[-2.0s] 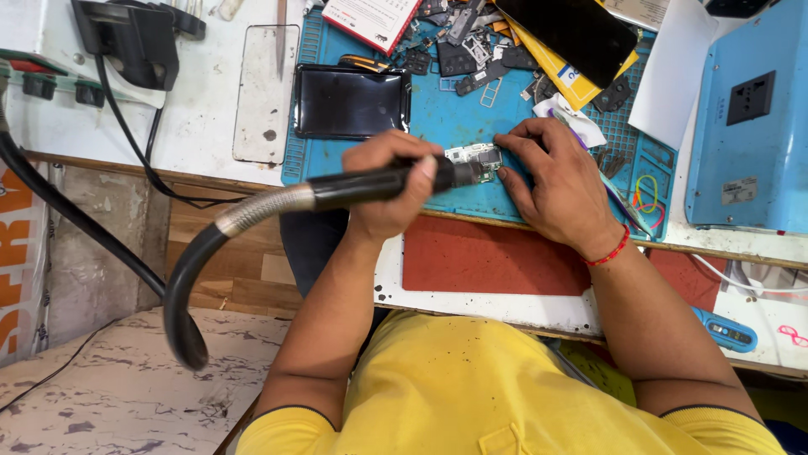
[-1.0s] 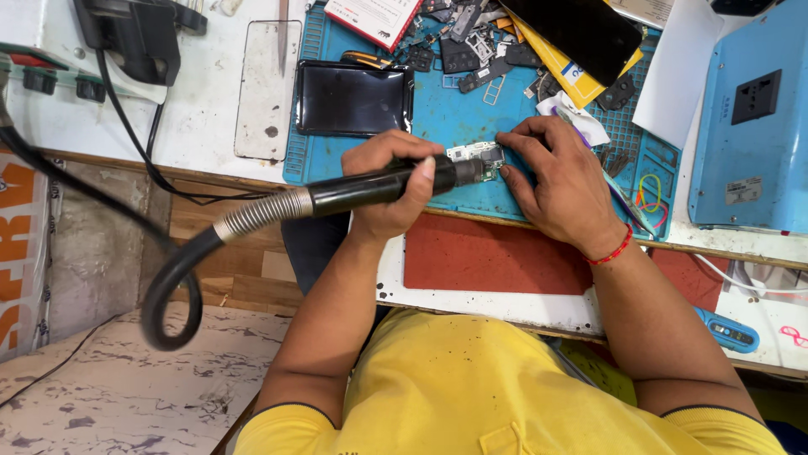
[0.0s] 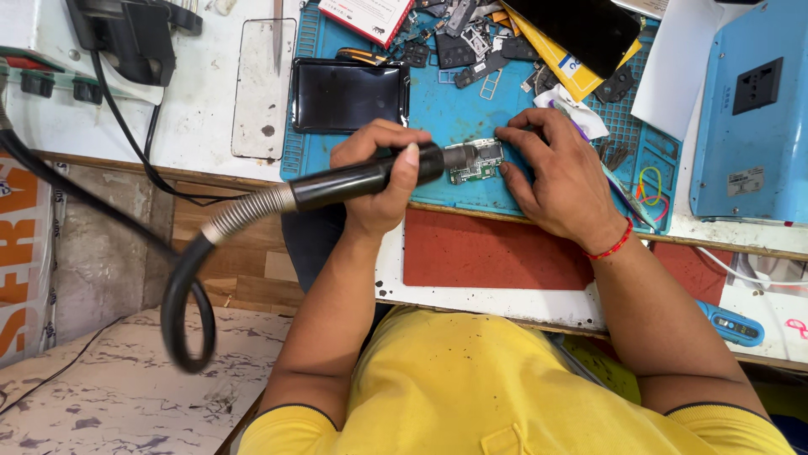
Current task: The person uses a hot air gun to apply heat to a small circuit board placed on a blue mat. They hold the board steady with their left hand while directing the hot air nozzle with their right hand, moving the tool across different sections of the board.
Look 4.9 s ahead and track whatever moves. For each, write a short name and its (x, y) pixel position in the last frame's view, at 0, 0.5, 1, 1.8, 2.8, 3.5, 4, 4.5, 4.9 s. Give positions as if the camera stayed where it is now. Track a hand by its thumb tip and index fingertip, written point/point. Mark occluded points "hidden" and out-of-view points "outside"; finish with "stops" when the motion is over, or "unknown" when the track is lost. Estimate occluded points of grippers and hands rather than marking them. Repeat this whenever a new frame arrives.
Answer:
black hot air gun with hose: (361, 178) (366, 180) (364, 182) (358, 175) (370, 181) (363, 180) (349, 172) (342, 175) (335, 175)
small circuit board: (473, 161) (472, 157) (470, 154) (473, 160) (469, 154) (472, 155) (466, 163) (460, 166) (460, 171)
left hand: (419, 153)/(416, 147) (425, 159)/(425, 150) (417, 151)/(417, 148) (415, 149)/(415, 145) (427, 160)/(426, 153) (417, 153)/(417, 147) (404, 148)/(406, 150) (405, 157)/(406, 156) (397, 150)/(399, 154)
right hand: (503, 169)/(499, 133) (501, 169)/(498, 135) (502, 167)/(499, 132) (502, 169)/(499, 135) (501, 167)/(497, 133) (500, 169)/(499, 135) (495, 171)/(492, 139) (488, 175)/(487, 146) (488, 176)/(485, 146)

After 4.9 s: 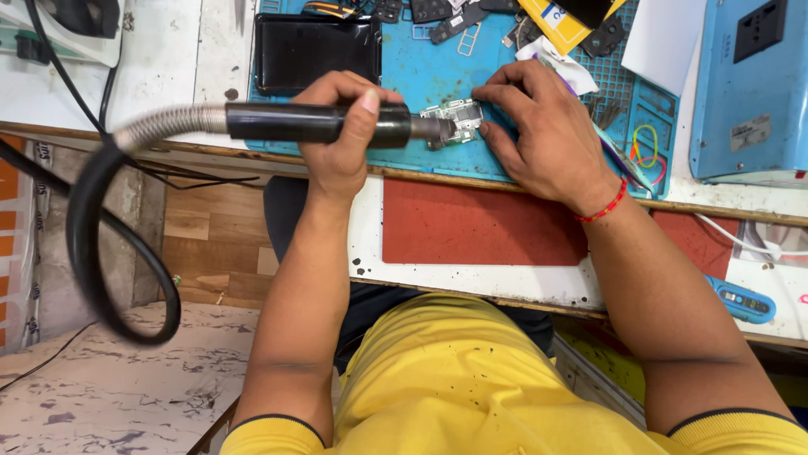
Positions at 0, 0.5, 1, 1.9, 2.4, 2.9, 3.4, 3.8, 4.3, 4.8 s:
black hot air gun with hose: (313, 124) (329, 131) (320, 130) (329, 125) (323, 127) (336, 133) (343, 141) (340, 138) (336, 131) (331, 131)
left hand: (379, 92)/(384, 101) (383, 96)/(385, 101) (379, 94)/(380, 97) (383, 89)/(383, 89) (383, 90)/(383, 89) (395, 95)/(393, 92) stops

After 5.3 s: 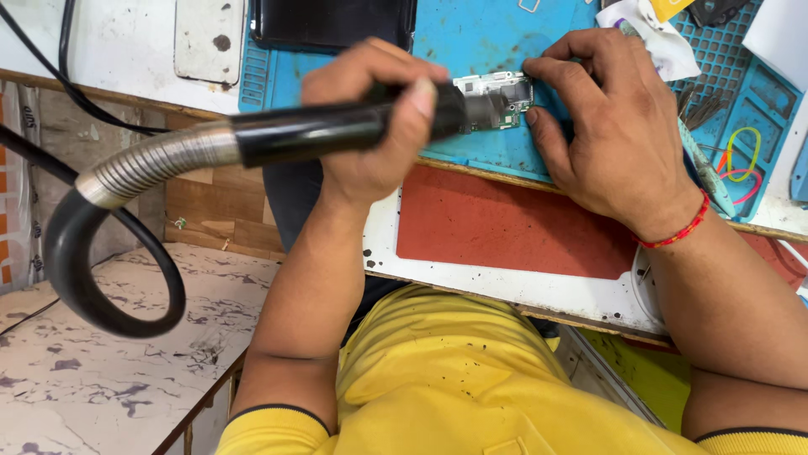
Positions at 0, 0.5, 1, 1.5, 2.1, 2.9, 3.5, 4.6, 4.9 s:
black hot air gun with hose: (341, 126) (344, 129) (334, 120) (344, 135) (339, 131) (337, 137) (330, 130) (312, 132) (306, 147)
left hand: (431, 91)/(426, 80) (421, 75)/(416, 66) (418, 80)/(416, 70) (424, 88)/(422, 73) (416, 79)/(412, 71) (418, 89)/(413, 79) (408, 82)/(408, 77) (405, 83)/(401, 74) (380, 91)/(385, 84)

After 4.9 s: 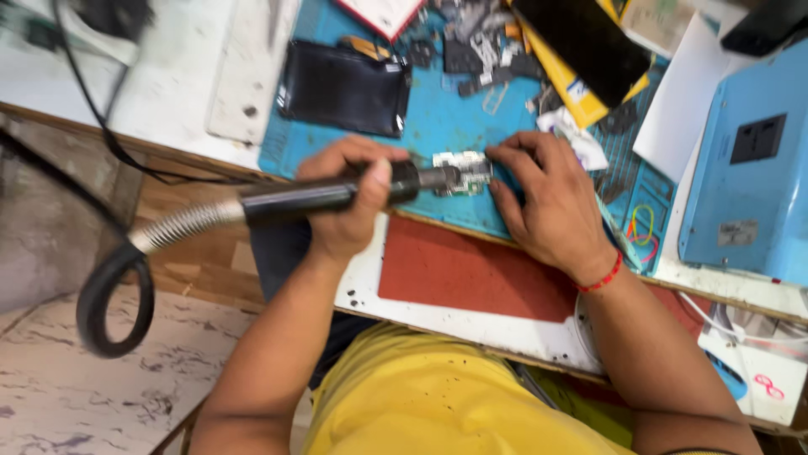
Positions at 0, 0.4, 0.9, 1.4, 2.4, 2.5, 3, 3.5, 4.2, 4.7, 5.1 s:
black hot air gun with hose: (322, 196) (346, 199) (337, 201) (340, 200) (343, 203) (334, 186) (332, 190) (329, 187) (341, 191) stops
small circuit board: (461, 173) (465, 166) (467, 162) (463, 156) (470, 169) (475, 159) (470, 165) (472, 163) (466, 161) (470, 161) (475, 155)
left hand: (385, 158)/(386, 153) (402, 168)/(395, 157) (396, 170)/(391, 157) (393, 168)/(389, 157) (399, 166)/(400, 168) (392, 162)/(396, 163) (389, 161)/(395, 160) (390, 157)/(393, 154) (407, 166)/(409, 154) (399, 161)/(399, 151) (396, 167)/(396, 158)
right hand: (494, 181)/(493, 147) (497, 179)/(495, 142) (496, 182)/(494, 140) (486, 178)/(501, 145) (484, 199)/(494, 132) (490, 201)/(493, 134) (490, 200)/(491, 135) (489, 201)/(490, 134) (488, 199)/(488, 132) (490, 197)/(488, 132) (496, 192)/(492, 127)

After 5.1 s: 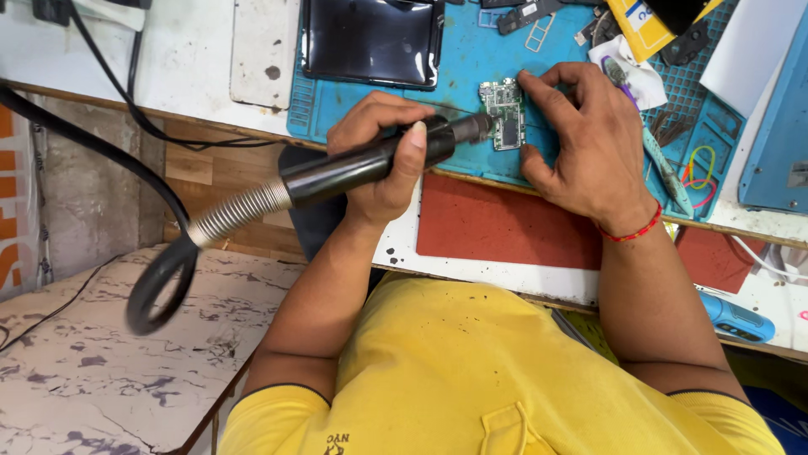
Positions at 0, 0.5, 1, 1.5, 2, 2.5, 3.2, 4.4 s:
black hot air gun with hose: (361, 166) (367, 165) (359, 161) (361, 163) (358, 160) (364, 157) (371, 162) (383, 168)
left hand: (421, 136)/(420, 125) (426, 137)/(425, 128) (420, 131)/(420, 128) (419, 129)/(419, 123) (416, 128)/(419, 124) (425, 122)/(423, 114) (434, 132)/(435, 124) (446, 131)/(438, 116)
right hand: (525, 153)/(522, 82) (522, 155)/(521, 84) (507, 152)/(523, 71) (513, 150)/(526, 79) (517, 156)/(507, 102) (525, 142)/(530, 107) (531, 139)/(526, 102) (531, 143)/(533, 104)

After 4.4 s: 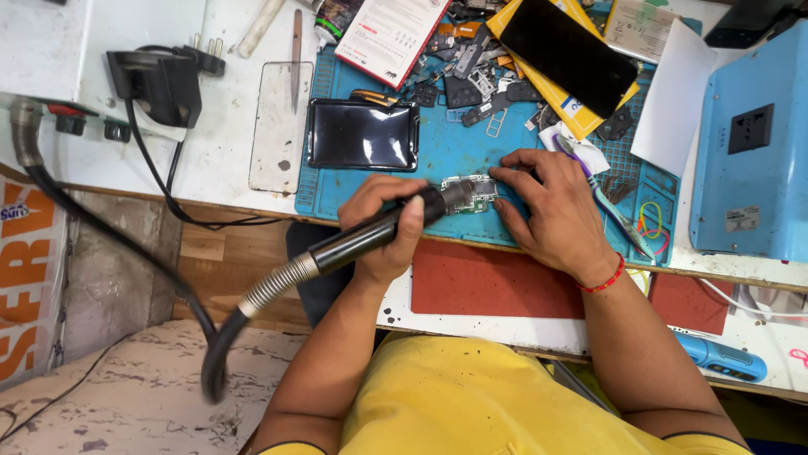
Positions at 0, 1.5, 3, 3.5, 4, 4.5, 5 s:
left hand: (422, 202)/(415, 189) (416, 211)/(416, 207) (419, 205)/(416, 196) (411, 198)/(410, 189) (420, 199)/(417, 190) (423, 205)/(421, 194) (413, 199)/(409, 188)

